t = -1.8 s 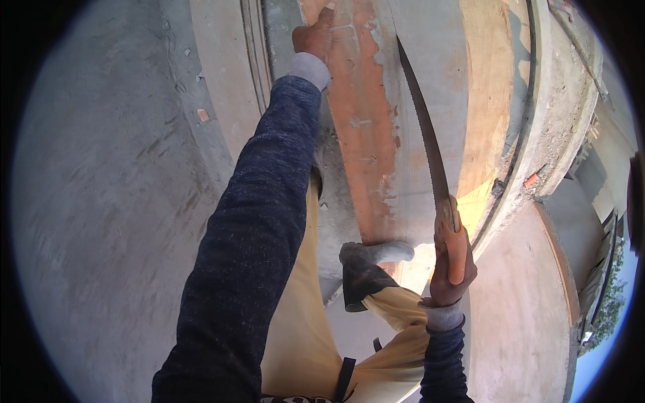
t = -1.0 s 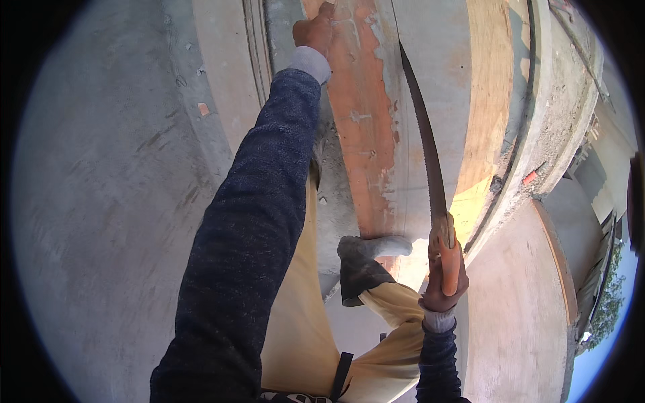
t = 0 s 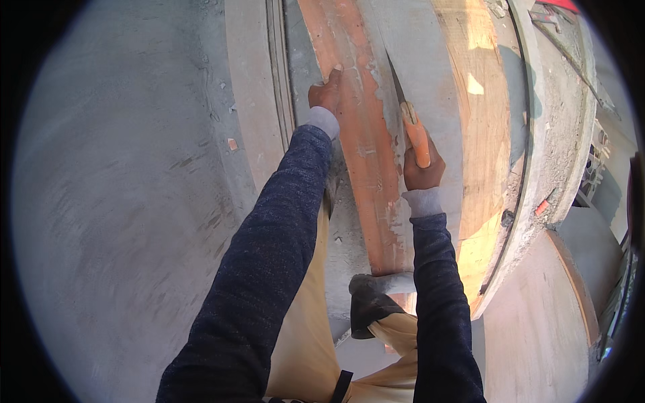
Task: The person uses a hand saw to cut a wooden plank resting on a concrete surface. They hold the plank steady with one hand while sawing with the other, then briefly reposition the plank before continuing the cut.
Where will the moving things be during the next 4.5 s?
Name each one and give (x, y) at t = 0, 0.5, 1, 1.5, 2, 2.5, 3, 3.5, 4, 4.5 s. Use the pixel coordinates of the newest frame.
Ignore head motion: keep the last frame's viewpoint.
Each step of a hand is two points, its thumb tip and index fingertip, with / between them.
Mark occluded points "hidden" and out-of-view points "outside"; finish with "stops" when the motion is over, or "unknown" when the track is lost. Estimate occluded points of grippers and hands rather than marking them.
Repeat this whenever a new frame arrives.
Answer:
hand saw with orange handle: (407, 109) (400, 99) (417, 146) (414, 130) (416, 139) (416, 160) (417, 173) (428, 190) (418, 172) (424, 206)
left hand: (336, 69)/(329, 87) (347, 128)/(334, 134) (359, 107)/(349, 113) (360, 108)/(351, 112) (361, 104)/(352, 110) (358, 103)/(349, 109) stops
right hand: (410, 146)/(415, 121) (402, 136)/(410, 112) (425, 194)/(430, 170) (423, 178)/(427, 160) (427, 188)/(429, 170) (431, 209)/(434, 188) (426, 220)/(428, 196) (435, 241)/(439, 220) (426, 219)/(426, 196) (432, 250)/(432, 227)

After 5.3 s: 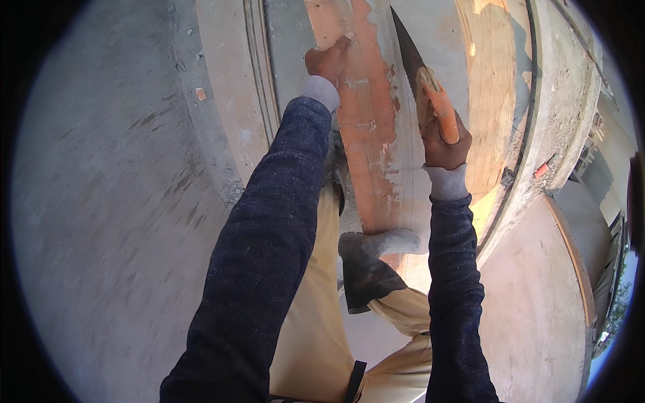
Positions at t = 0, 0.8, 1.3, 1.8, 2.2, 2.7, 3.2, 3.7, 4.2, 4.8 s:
hand saw with orange handle: (420, 77) (424, 145) (418, 107) (423, 91) (423, 143) (415, 90) (423, 91) (415, 93) (412, 123) (431, 223)
right hand: (425, 129)/(433, 110) (435, 191)/(437, 162) (432, 159)/(437, 139) (432, 149)/(436, 127) (437, 195)/(441, 170) (426, 152)/(432, 128) (425, 148)/(430, 123) (423, 150)/(427, 128) (426, 179)/(431, 154) (437, 259)/(437, 237)

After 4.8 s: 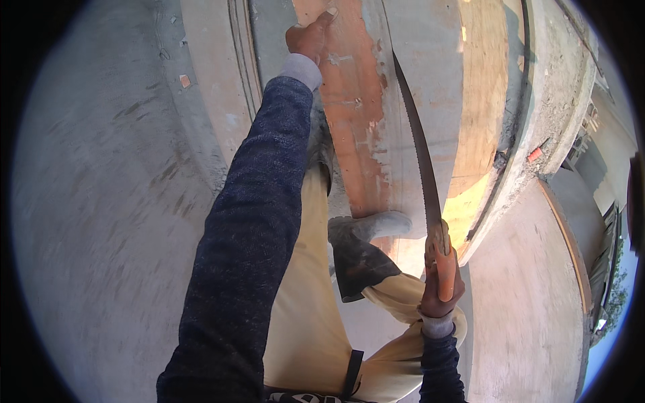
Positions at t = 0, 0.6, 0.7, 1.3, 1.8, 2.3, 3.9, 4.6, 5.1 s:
hand saw with orange handle: (433, 207) (423, 132) (421, 92) (429, 189) (428, 209) (434, 230) (408, 119) (402, 124) (387, 118)
left hand: (339, 13)/(325, 20) (341, 12)/(326, 21) (344, 12)/(328, 21) (329, 13)/(316, 25) (326, 13)/(314, 25) (336, 12)/(321, 22) (358, 103)/(341, 97) (352, 103)/(339, 92) (342, 99)/(327, 88)
right hand: (438, 245)/(439, 222) (430, 177)/(432, 152) (426, 151)/(430, 127) (432, 231)/(438, 209) (432, 252)/(435, 232) (433, 254)/(436, 235) (410, 160)/(418, 136) (396, 163)/(411, 135) (387, 160)/(406, 131)

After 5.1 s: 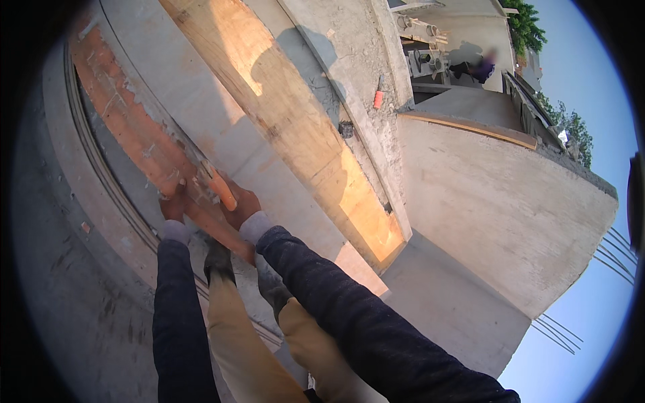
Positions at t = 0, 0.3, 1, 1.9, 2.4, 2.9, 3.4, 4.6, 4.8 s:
hand saw with orange handle: (209, 171) (228, 170) (232, 178) stops
left hand: (190, 181)/(181, 180) (219, 256)/(207, 248) (257, 324)/(233, 313) (254, 318)/(235, 312) unknown
right hand: (230, 200)/(227, 170) (235, 200)/(246, 165) (183, 240)/(198, 176) (175, 253)/(172, 213) (179, 247)/(178, 208) stops

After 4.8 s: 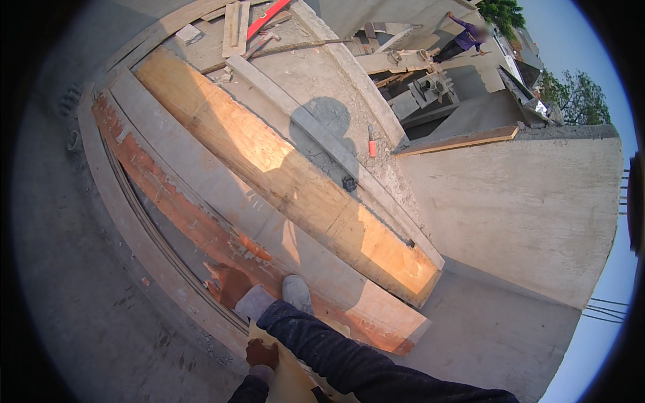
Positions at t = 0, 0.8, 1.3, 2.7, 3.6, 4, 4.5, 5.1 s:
left hand: (276, 345)/(261, 342) (276, 345)/(261, 342) (274, 345)/(259, 342) (276, 344)/(261, 341) (275, 345)/(260, 342) (276, 346)/(260, 342) (268, 332)/(253, 327) (226, 244)/(211, 258)
right hand: (210, 283)/(207, 259) (211, 281)/(207, 260) (209, 281)/(207, 260) (214, 280)/(211, 259) (222, 277)/(221, 255) (227, 275)/(229, 261) (254, 265)/(254, 247) (267, 257)/(268, 230)

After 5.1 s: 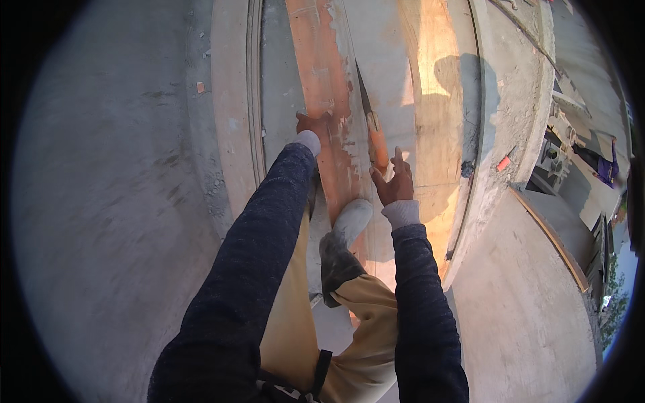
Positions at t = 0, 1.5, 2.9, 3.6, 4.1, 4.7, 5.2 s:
hand saw with orange handle: (371, 119) (371, 119) (373, 124) (383, 203) (392, 212) (377, 207) (380, 203)
left hand: (332, 116)/(299, 115) (334, 105)/(320, 105) (338, 109)/(327, 104) (337, 109)/(325, 103) (327, 111)/(316, 103) (328, 113)/(304, 107) (342, 98)/(329, 52)
right hand: (374, 171)/(398, 148) (372, 152)/(381, 132) (382, 170)/(384, 150) (389, 246)/(392, 224) (382, 261)/(396, 236) (382, 253)/(386, 228) (385, 250)/(389, 226)

